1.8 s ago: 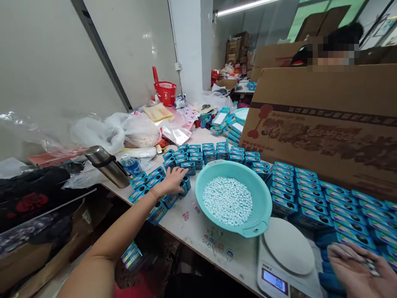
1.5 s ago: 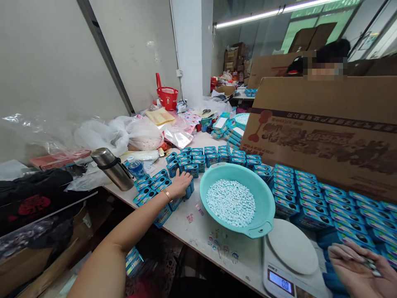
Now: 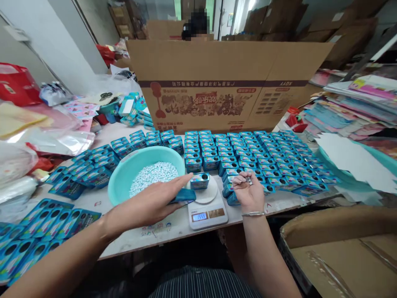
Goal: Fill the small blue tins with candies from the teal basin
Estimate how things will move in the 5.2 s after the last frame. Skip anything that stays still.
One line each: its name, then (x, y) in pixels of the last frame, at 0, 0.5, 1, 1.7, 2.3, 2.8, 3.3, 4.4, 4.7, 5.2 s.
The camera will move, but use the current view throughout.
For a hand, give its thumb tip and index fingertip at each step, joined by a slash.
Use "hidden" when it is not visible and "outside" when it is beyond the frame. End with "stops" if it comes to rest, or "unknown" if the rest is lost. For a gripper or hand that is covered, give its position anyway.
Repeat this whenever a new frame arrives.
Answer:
small blue tin: (199, 180) (199, 180) (199, 180) (205, 176) (199, 181) (199, 181) (199, 181) (199, 181) (199, 179) (150, 152)
small blue tin: (182, 196) (139, 208) (107, 217) stops
handful of pale blue candies: (249, 180) (232, 172) (219, 166) hidden hidden hidden hidden (219, 163) (233, 166) (244, 169)
right hand: (249, 170)/(251, 175) (235, 164)/(231, 169) (222, 156)/(220, 161) (212, 157)/(209, 165) (227, 158)/(223, 164) (142, 180)/(144, 172) (133, 212)/(140, 204) (219, 144)/(217, 153) (235, 151)/(232, 157) (243, 155)/(244, 159)

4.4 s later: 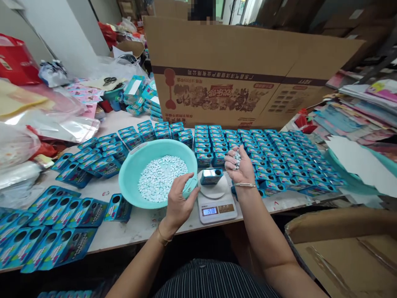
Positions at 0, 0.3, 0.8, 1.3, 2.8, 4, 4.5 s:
small blue tin: (212, 176) (212, 175) (166, 145) (111, 168) hidden hidden hidden
small blue tin: (118, 208) (118, 208) (118, 208) (118, 208) (221, 172) stops
handful of pale blue candies: (237, 160) (249, 164) (260, 167) (243, 161) (256, 170) (237, 158) (234, 158)
left hand: (197, 187)/(194, 176) (214, 179)/(214, 162) (163, 150)/(156, 140) (106, 174)/(105, 166) (217, 173)/(208, 146) (225, 174)/(222, 160) (225, 174)/(224, 166)
right hand: (238, 141)/(236, 150) (253, 149)/(249, 155) (260, 153)/(260, 157) (242, 150)/(244, 150) (257, 156)/(257, 162) (246, 141)/(237, 150) (244, 143)/(236, 152)

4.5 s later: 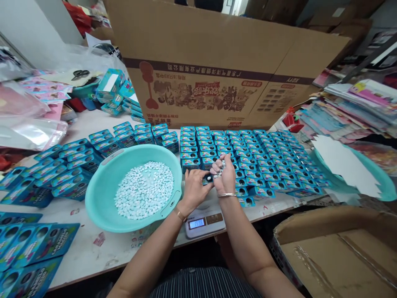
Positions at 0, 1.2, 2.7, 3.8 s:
small blue tin: (207, 178) (204, 183) (133, 175) (205, 181)
handful of pale blue candies: (221, 166) (258, 179) (154, 179) (254, 179)
left hand: (212, 183)/(211, 173) (201, 178)/(202, 169) (121, 182)/(133, 175) (206, 187)/(205, 176)
right hand: (230, 150)/(223, 159) (262, 165)/(263, 172) (160, 168)/(157, 172) (258, 168)/(259, 172)

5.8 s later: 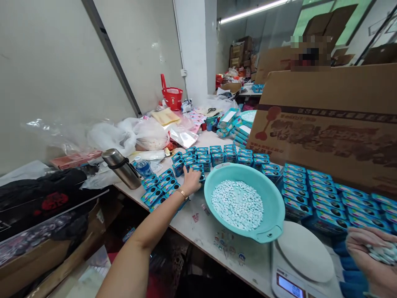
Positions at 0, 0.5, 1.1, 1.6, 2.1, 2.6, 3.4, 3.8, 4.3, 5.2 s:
small blue tin: hidden (170, 173) (220, 162) (320, 248) (320, 244) (320, 244) (327, 224) (276, 198) (181, 169) (178, 173)
handful of pale blue candies: hidden hidden (391, 258) outside outside outside (360, 259) (293, 216) (294, 215) (289, 216)
left hand: (200, 183)/(200, 177) (174, 175)/(168, 172) (216, 160)/(218, 149) (331, 255)/(328, 241) (284, 223)/(268, 188) (294, 240)/(284, 210) (321, 227)/(336, 218) (273, 199)/(284, 192) (187, 172)/(179, 165) (177, 170)/(170, 162)

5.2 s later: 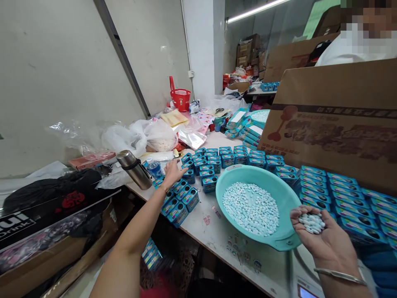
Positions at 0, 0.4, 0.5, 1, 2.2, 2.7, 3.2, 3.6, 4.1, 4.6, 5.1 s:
small blue tin: (190, 199) (190, 199) (196, 197) (197, 187) (359, 258) (340, 251) (340, 251) (354, 249) (352, 249) (354, 255) (357, 257)
small blue tin: hidden hidden hidden (192, 189) (347, 259) (197, 213) (200, 207) stops
handful of pale blue candies: (311, 223) (312, 227) (317, 231) (335, 240) outside outside outside outside (395, 254) outside outside
left hand: (187, 171)/(180, 163) (197, 205)/(189, 191) (195, 205)/(191, 194) (196, 190)/(193, 181) (358, 274)/(375, 259) (203, 218)/(199, 201) (233, 224)/(214, 199) (368, 267)/(366, 242) (362, 261)/(363, 248) (373, 273)/(360, 236) (326, 229)/(332, 217)
right hand: (316, 213)/(319, 211) (314, 216)/(318, 215) (317, 219)/(321, 218) (341, 229)/(348, 230) outside outside outside outside outside outside outside

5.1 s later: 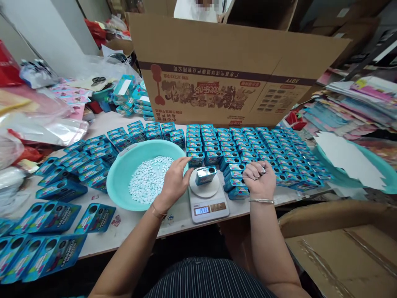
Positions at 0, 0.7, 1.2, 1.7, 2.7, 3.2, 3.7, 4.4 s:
small blue tin: (205, 175) (209, 173) (208, 174) (207, 174) (148, 166) (129, 168) (50, 191) (55, 194)
handful of pale blue candies: (261, 171) (247, 169) (228, 173) (254, 176) (167, 169) (172, 168) (183, 167) (184, 171)
left hand: (191, 168)/(193, 158) (205, 171)/(207, 169) (223, 167)/(223, 167) (206, 181)/(202, 160) (143, 173)/(151, 160) (138, 173)/(131, 163) (54, 196)/(41, 186) (45, 204)/(52, 187)
right hand: (262, 160)/(265, 168) (247, 160)/(251, 166) (232, 163)/(233, 166) (255, 164)/(259, 170) (172, 158)/(170, 161) (174, 158)/(174, 160) (179, 160)/(182, 160) (181, 163)/(183, 163)

